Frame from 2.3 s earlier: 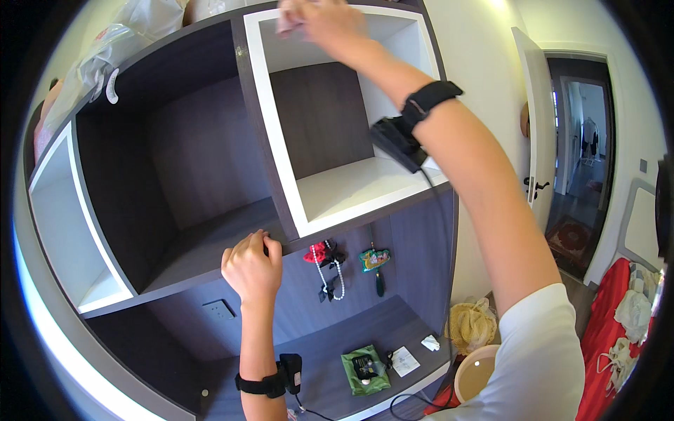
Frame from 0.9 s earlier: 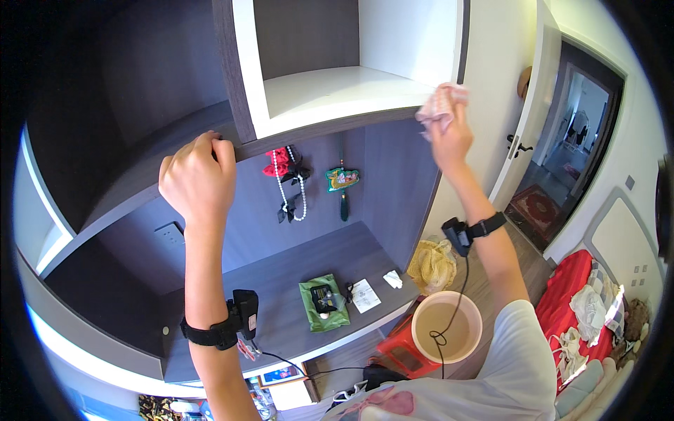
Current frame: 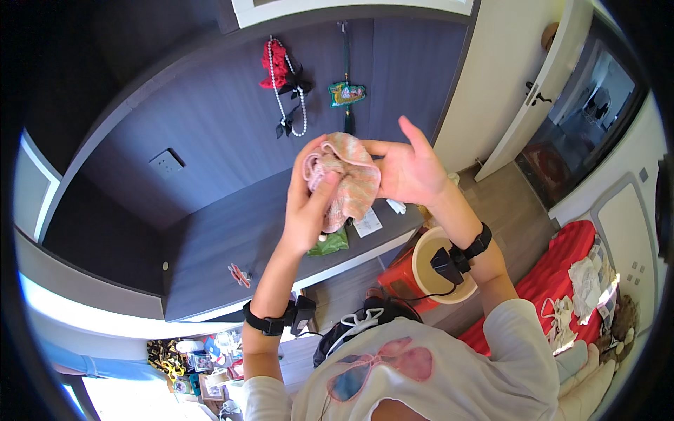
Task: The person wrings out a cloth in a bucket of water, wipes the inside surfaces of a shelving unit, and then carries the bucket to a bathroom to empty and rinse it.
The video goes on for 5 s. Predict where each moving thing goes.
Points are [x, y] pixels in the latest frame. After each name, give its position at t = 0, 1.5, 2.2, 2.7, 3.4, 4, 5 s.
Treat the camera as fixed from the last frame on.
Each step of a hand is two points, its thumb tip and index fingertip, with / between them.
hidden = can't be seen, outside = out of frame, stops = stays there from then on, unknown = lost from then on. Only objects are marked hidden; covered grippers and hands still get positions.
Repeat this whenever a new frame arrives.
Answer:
pink cleaning cloth: [343, 179] [356, 288] [371, 166] stops
peach plastic basin: [444, 265] [444, 265] [444, 265] [444, 265] [444, 265] [444, 265] [467, 260]
left hand: [334, 173]/[324, 138] [347, 303]/[344, 286] [285, 374]/[287, 366] [284, 372]/[288, 367] [393, 304]/[396, 303] [412, 285]/[406, 282] [431, 282]/[424, 268]
right hand: [401, 118]/[342, 142] [361, 289]/[356, 276] [359, 166]/[360, 163] [386, 187]/[383, 172] [508, 354]/[505, 355] [487, 305]/[485, 307] [487, 280]/[485, 274]

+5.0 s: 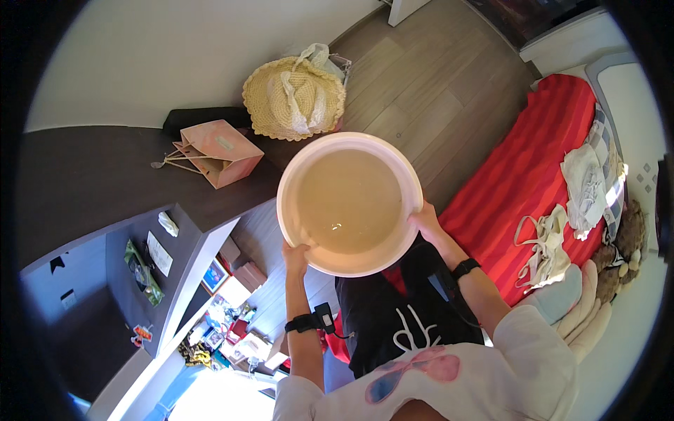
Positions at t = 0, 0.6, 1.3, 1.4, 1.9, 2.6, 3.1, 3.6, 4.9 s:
peach plastic basin: [350, 204] [433, 169] [354, 195] [347, 199] [341, 205] [256, 280] [256, 280] [256, 280] [350, 202]
green wet-wipe pack with small items: [143, 274] [143, 274] [143, 274] [143, 274] [143, 274] [143, 274] [134, 270] [125, 286] [147, 273]
left hand: [309, 244]/[297, 223] [364, 229]/[344, 201] [327, 237]/[315, 225] [324, 239]/[311, 226] [321, 241]/[312, 231] [170, 296]/[159, 293] [149, 281]/[137, 276] [138, 302]/[128, 296] [330, 248]/[321, 237]
right hand: [407, 212]/[404, 198] [480, 175]/[476, 164] [417, 187]/[410, 175] [412, 191]/[404, 179] [404, 196]/[399, 185] [185, 224]/[169, 208] [183, 211]/[182, 210] [173, 256]/[166, 239] [394, 190]/[397, 185]

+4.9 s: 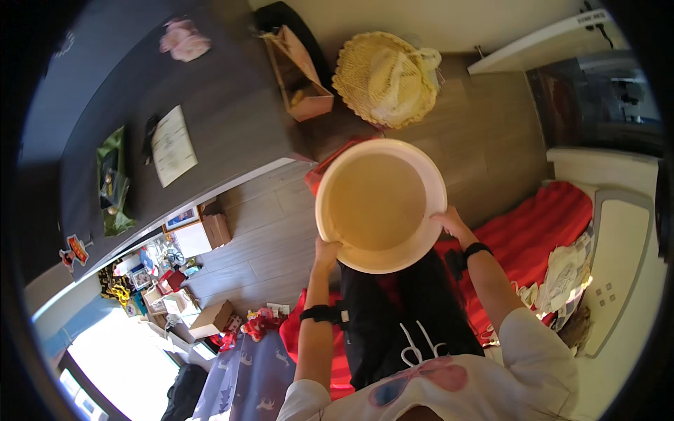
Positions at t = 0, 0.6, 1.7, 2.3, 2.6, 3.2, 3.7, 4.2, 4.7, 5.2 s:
peach plastic basin: [381, 205] [476, 186] [616, 111] [613, 92] [614, 91] [616, 116] [624, 155] [623, 189] [623, 210] [622, 226]
left hand: [340, 242]/[332, 227] [427, 245]/[411, 215] [606, 82]/[600, 75] [604, 66]/[601, 63] [604, 66]/[602, 65] [609, 90]/[607, 92] [622, 140]/[622, 144] [626, 176]/[625, 179] [629, 199]/[628, 202] [629, 210]/[627, 211]
right hand: [429, 213]/[430, 210] [512, 208]/[506, 203] [620, 153]/[618, 149] [620, 123]/[618, 123] [617, 120]/[616, 120] [616, 136]/[614, 136] [622, 166]/[621, 167] [617, 196]/[615, 198] [619, 210]/[617, 211] [615, 234]/[613, 235]

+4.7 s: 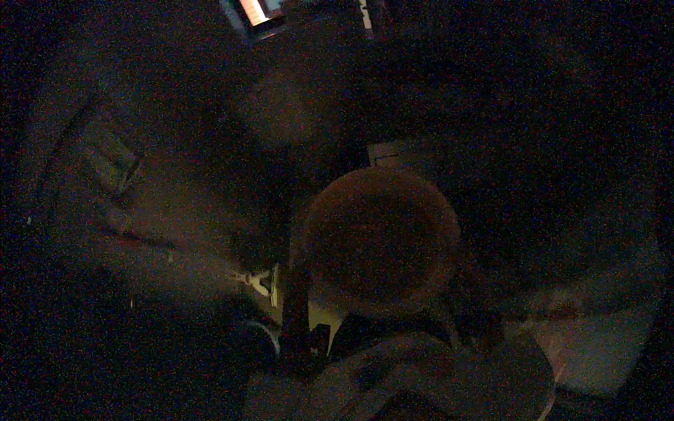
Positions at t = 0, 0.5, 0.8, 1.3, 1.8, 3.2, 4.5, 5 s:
peach plastic basin: [381, 240] [350, 156] [349, 142] hidden hidden [458, 76] stops
crumpled white tissue: hidden hidden hidden hidden hidden [467, 70] [403, 115] hidden
left hand: [308, 244]/[307, 227] [275, 156]/[277, 152] [262, 138]/[265, 136] [202, 154]/[194, 155] [83, 306]/[78, 332] [458, 78]/[453, 60] [400, 111]/[400, 109] [417, 75]/[420, 80]
right hand: [404, 258]/[402, 252] [388, 155]/[391, 155] [392, 141]/[394, 142] [376, 146]/[377, 145] [372, 158]/[372, 157] [486, 65]/[466, 59] [504, 93]/[502, 96] [498, 110]/[501, 122]

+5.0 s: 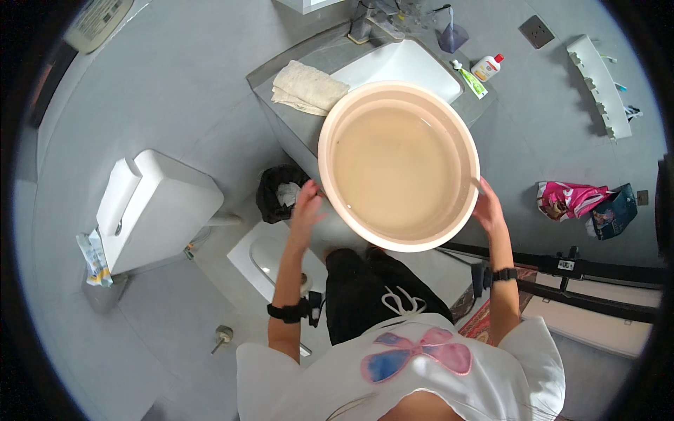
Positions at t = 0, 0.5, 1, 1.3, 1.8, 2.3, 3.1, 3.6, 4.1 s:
peach plastic basin: [399, 166] [393, 191] [341, 279] [316, 314] [307, 325] [302, 338] [322, 381] [334, 398] [336, 393]
left hand: [318, 198]/[307, 180] [361, 249]/[328, 214] [353, 343]/[310, 336] [340, 362]/[308, 358] [330, 359]/[306, 357] [333, 369]/[310, 369] [364, 393]/[349, 397] [371, 398]/[364, 400] [372, 391]/[369, 391]
right hand: [479, 182]/[472, 176] [464, 191]/[454, 170] [419, 235]/[399, 218] [379, 267]/[359, 255] [353, 280]/[339, 271] [337, 296]/[322, 288] [329, 349]/[313, 346] [322, 386]/[313, 387] [319, 399]/[312, 398]

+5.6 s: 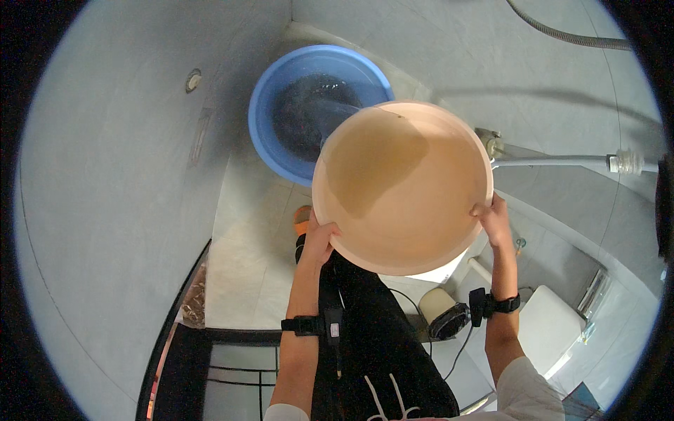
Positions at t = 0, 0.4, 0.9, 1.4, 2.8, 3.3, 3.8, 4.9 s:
peach plastic basin: [402, 188] [412, 184] [418, 179] [419, 176] [411, 164] [399, 160] [432, 169] [466, 343]
left hand: [338, 230]/[327, 201] [345, 230]/[335, 200] [350, 231]/[343, 199] [350, 230]/[345, 200] [353, 227]/[364, 214] [351, 227]/[364, 213] [356, 245]/[340, 207] [458, 342]/[479, 321]
right hand: [474, 209]/[473, 195] [488, 204]/[488, 189] [496, 197]/[497, 163] [497, 191]/[502, 154] [476, 144]/[478, 114] [444, 128]/[445, 98] [533, 230]/[537, 215] [493, 340]/[494, 338]

